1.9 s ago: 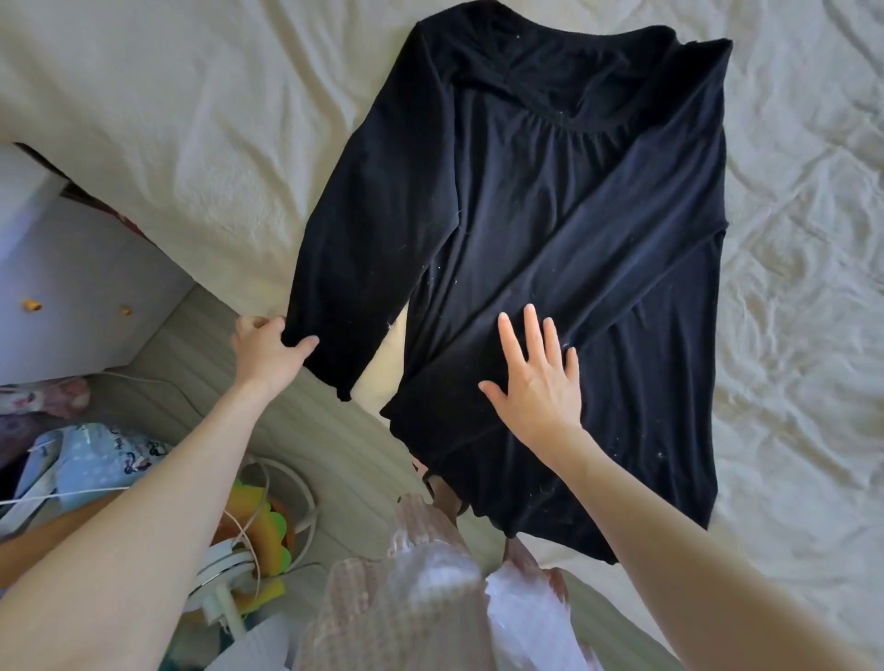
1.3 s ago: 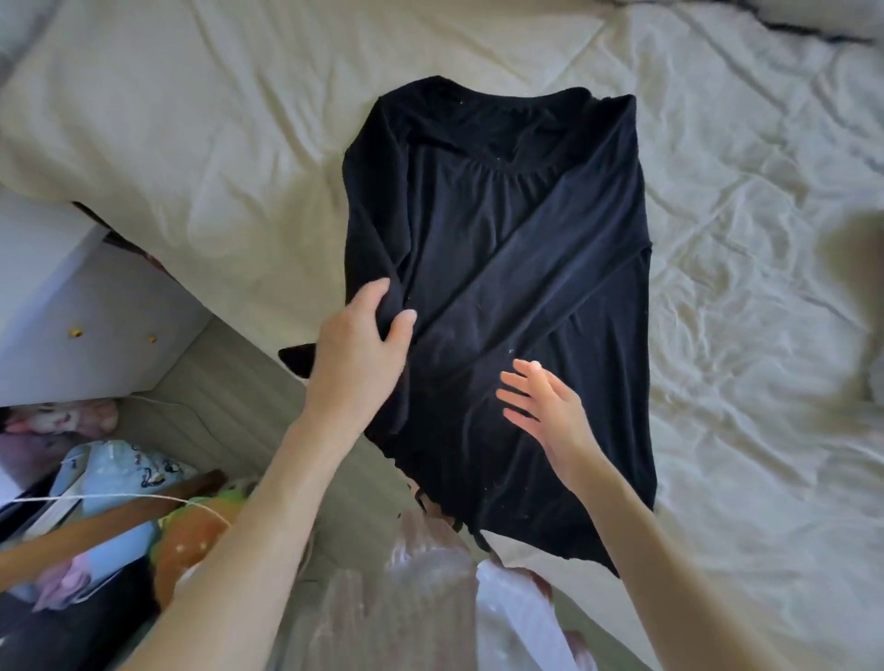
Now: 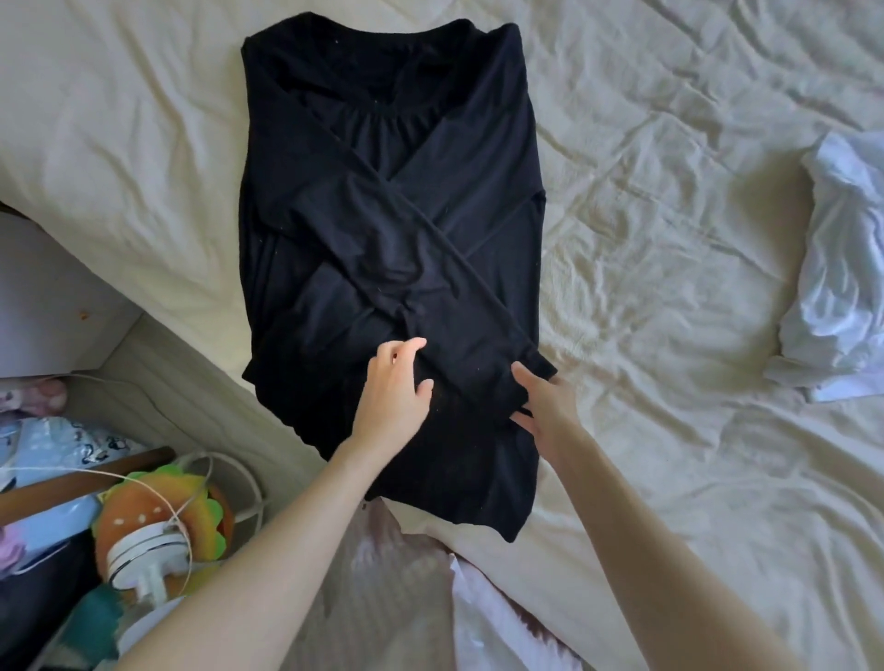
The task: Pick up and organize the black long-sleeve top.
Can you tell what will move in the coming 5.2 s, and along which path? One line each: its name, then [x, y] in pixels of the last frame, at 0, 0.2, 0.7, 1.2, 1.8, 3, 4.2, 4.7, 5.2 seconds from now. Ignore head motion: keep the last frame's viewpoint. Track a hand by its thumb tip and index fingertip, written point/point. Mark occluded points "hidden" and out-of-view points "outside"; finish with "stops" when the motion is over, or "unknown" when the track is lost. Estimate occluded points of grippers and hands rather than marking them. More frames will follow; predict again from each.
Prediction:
black long-sleeve top: [394, 270] [393, 270] [394, 273] [386, 270] [347, 240] [370, 259] [359, 315] [348, 336] [332, 259]
left hand: [430, 377]/[424, 335] [455, 364]/[415, 338] [372, 391]/[376, 376] [251, 241]/[250, 226] [204, 233]/[194, 234] [212, 390]/[227, 394] [224, 504]/[218, 511] [187, 539]/[192, 531] [88, 365]/[89, 361]
right hand: [512, 362]/[513, 359] [511, 383]/[511, 377] [559, 385]/[573, 380] [335, 141]/[346, 149] [243, 63]/[273, 75] [500, 361]/[516, 358] [517, 547]/[518, 540] [531, 565]/[531, 565] [574, 369]/[568, 376]

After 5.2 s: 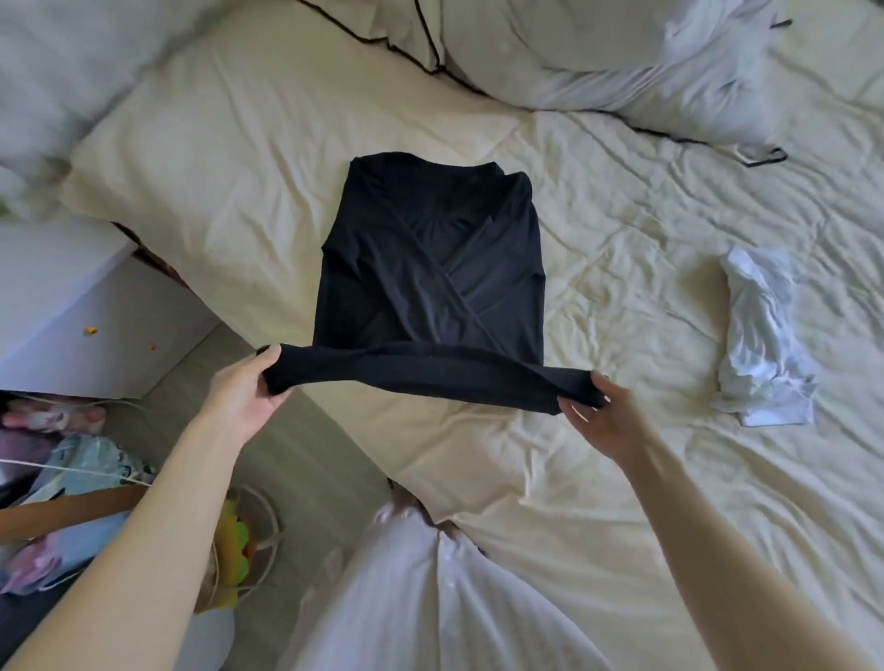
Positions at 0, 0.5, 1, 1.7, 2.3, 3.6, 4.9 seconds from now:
black long-sleeve top: [432, 297] [429, 239] [432, 235] [437, 274] [458, 363] [530, 384] [513, 389]
left hand: [280, 351]/[280, 349] [322, 163]/[322, 164] [324, 219]/[317, 217] [325, 316]/[322, 316] [353, 403]/[341, 399] [480, 465]/[491, 443] [462, 355]/[459, 368]
right hand: [584, 375]/[580, 378] [558, 184]/[553, 188] [554, 261]/[550, 280] [543, 353]/[545, 356] [571, 431]/[572, 424] [578, 473]/[578, 474] [558, 371]/[572, 373]

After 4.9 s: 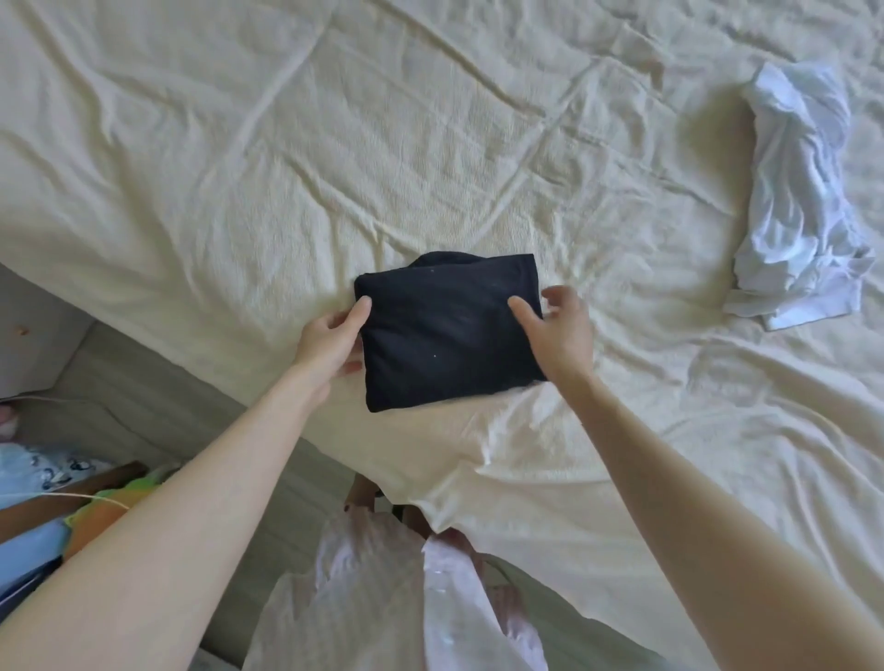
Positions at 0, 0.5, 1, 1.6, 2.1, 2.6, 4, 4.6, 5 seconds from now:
black long-sleeve top: [450, 332] [456, 330] [529, 416] outside outside outside outside outside outside
left hand: [368, 296]/[373, 314] [381, 295]/[375, 300] [422, 309]/[413, 304] outside outside outside outside outside outside
right hand: [510, 299]/[533, 297] [508, 295]/[516, 298] [636, 395]/[627, 366] outside outside outside outside outside outside

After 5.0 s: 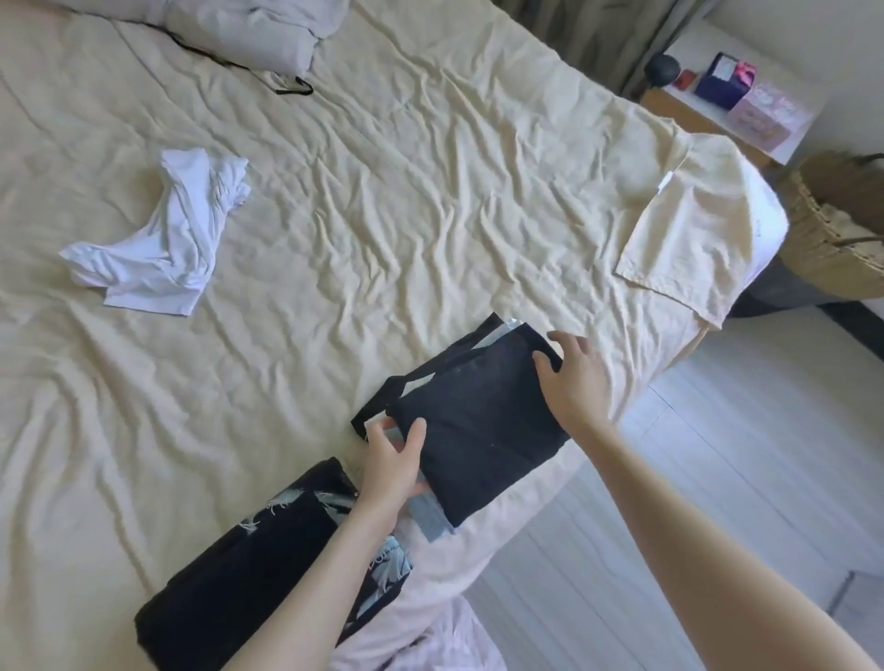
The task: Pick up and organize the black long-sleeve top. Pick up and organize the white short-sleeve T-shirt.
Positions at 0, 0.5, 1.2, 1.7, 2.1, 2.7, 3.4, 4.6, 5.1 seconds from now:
white short-sleeve T-shirt: [168, 238] [168, 238] [168, 238] [168, 238] [168, 238] [168, 238] [168, 238] [168, 238] [102, 218]
left hand: [418, 417]/[399, 418] [441, 444]/[441, 397] outside unknown
right hand: [542, 355]/[547, 340] [473, 412]/[481, 365] outside unknown

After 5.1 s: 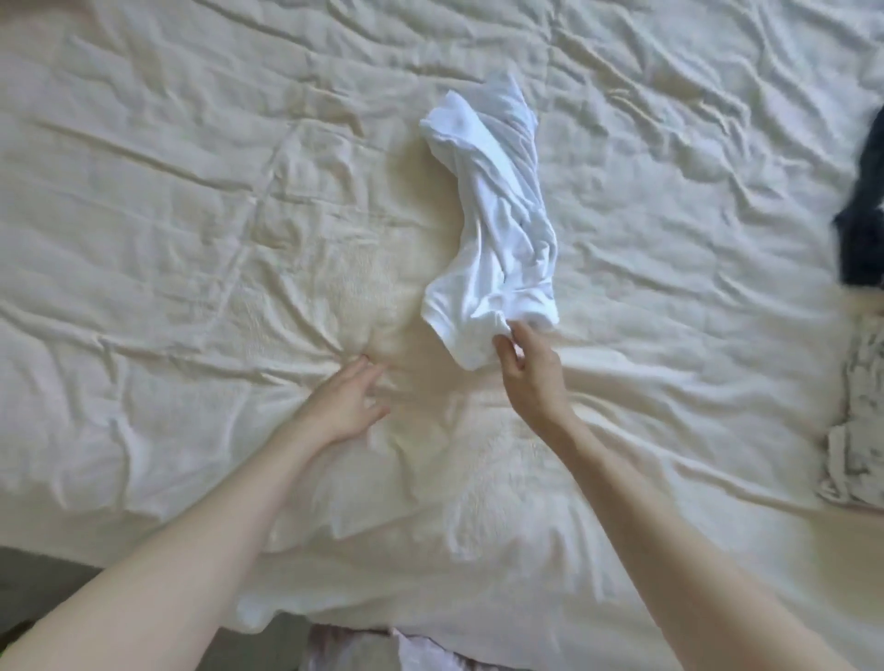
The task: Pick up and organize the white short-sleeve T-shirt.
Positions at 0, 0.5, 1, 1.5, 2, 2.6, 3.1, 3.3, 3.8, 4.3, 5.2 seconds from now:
white short-sleeve T-shirt: [493, 228] [525, 392] hidden hidden hidden hidden hidden hidden [255, 485] [330, 399] [322, 367]
left hand: [391, 402]/[386, 350] [566, 524]/[550, 408] unknown
right hand: [500, 337]/[486, 344] [685, 408]/[641, 438] unknown

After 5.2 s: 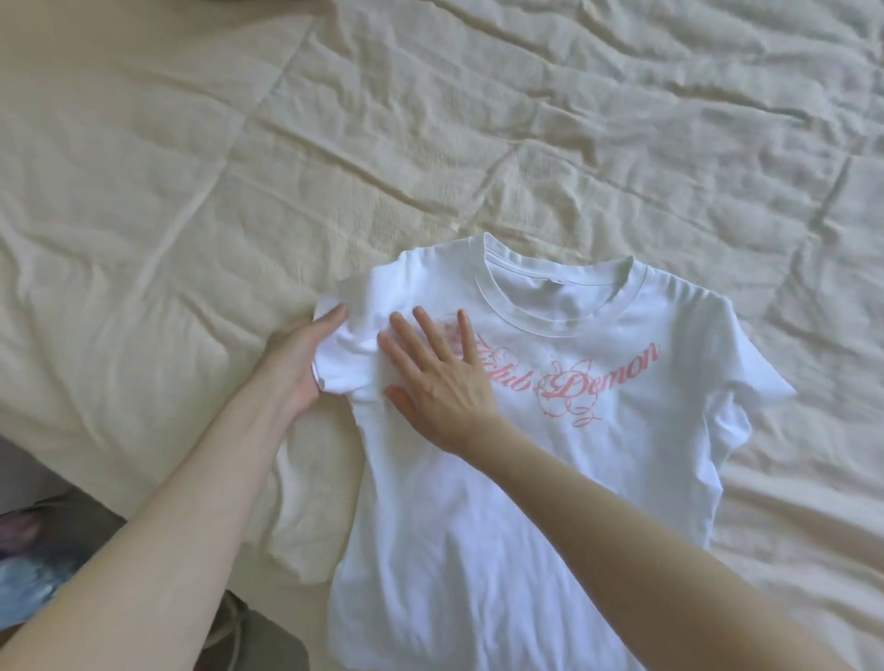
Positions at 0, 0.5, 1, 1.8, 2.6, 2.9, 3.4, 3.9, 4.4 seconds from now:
white short-sleeve T-shirt: [532, 463] [526, 471] [526, 471] [544, 491] [545, 494] [557, 496] [537, 480] [520, 480] [520, 480]
left hand: [344, 309]/[363, 318] [433, 384]/[435, 364] [422, 441]/[408, 398] [567, 458]/[579, 400] [569, 455]/[578, 396] [562, 383]/[570, 388] [708, 321]/[698, 319] [587, 429]/[609, 393] [344, 561]/[337, 525]
right hand: [393, 389]/[389, 335] [524, 367]/[512, 346] [440, 346]/[432, 303] [719, 403]/[713, 400] [767, 419]/[802, 464] [684, 437]/[683, 422] [684, 451]/[686, 457] [646, 516]/[662, 469] outside

